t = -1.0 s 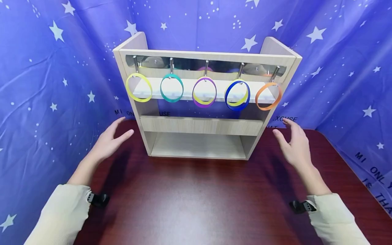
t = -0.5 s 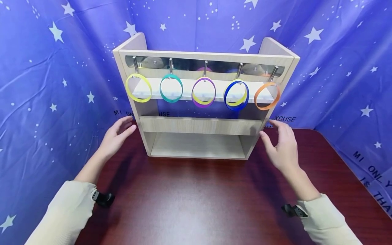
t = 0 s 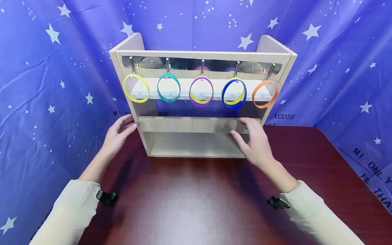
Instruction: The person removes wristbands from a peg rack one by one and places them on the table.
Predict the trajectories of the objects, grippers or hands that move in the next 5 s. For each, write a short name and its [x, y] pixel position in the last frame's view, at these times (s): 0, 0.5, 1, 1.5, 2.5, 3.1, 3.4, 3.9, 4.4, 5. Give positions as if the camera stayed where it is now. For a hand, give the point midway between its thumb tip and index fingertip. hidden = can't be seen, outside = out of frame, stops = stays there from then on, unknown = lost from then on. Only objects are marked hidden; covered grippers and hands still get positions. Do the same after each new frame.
right hand: [238, 125] [219, 121] [200, 117] [179, 116] [160, 113] [152, 106] [149, 102] [146, 101] [142, 101] [141, 95]

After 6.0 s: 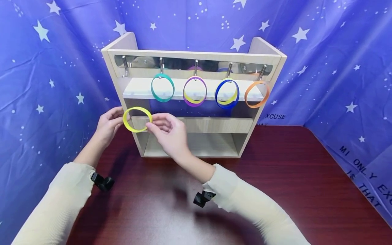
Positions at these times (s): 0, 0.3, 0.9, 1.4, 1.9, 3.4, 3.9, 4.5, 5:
yellow wristband: [138, 120] [146, 132] [151, 146] [151, 157] [149, 168] [146, 171] stops
right hand: [150, 122] [157, 133] [161, 146] [160, 157] [159, 166] [154, 172] [155, 172] [163, 169] [172, 152]

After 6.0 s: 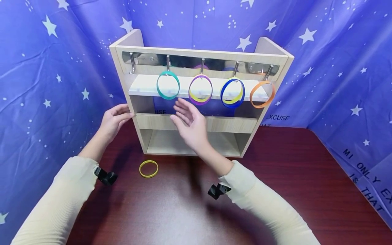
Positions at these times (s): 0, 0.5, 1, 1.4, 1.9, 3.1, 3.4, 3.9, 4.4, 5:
teal wristband: [168, 86] [168, 86] [161, 86] [165, 87] [159, 85] [158, 130] [161, 142] [162, 162] [166, 169] [169, 169]
right hand: [177, 108] [176, 102] [169, 99] [171, 98] [169, 93] [170, 130] [171, 139] [172, 158] [176, 167] [178, 167]

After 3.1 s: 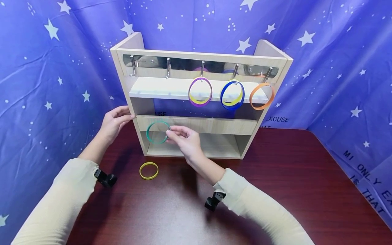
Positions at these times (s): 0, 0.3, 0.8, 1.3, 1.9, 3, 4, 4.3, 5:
teal wristband: [159, 132] [161, 143] [162, 163] [166, 170] stops
right hand: [170, 131] [171, 141] [172, 160] [176, 168] [179, 168] [176, 169] [179, 168] [182, 163] [196, 143]

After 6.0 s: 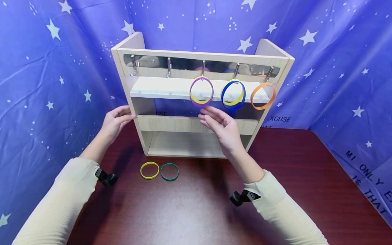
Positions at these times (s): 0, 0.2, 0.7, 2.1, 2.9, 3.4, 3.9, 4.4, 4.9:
purple wristband: [202, 92] [202, 92] [202, 91] [199, 90] [200, 99] [194, 117] [185, 142] [187, 156] [192, 165]
right hand: [208, 112] [208, 111] [210, 108] [208, 102] [213, 105] [208, 119] [198, 141] [200, 156] [202, 166]

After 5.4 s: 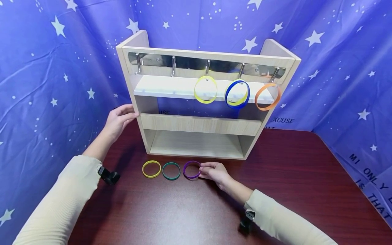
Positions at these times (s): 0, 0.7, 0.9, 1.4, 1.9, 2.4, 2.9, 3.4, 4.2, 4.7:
right hand: [202, 169] [201, 170] [200, 170] [200, 171] [202, 170] [204, 158] [208, 131] [212, 111] [211, 104] [211, 103]

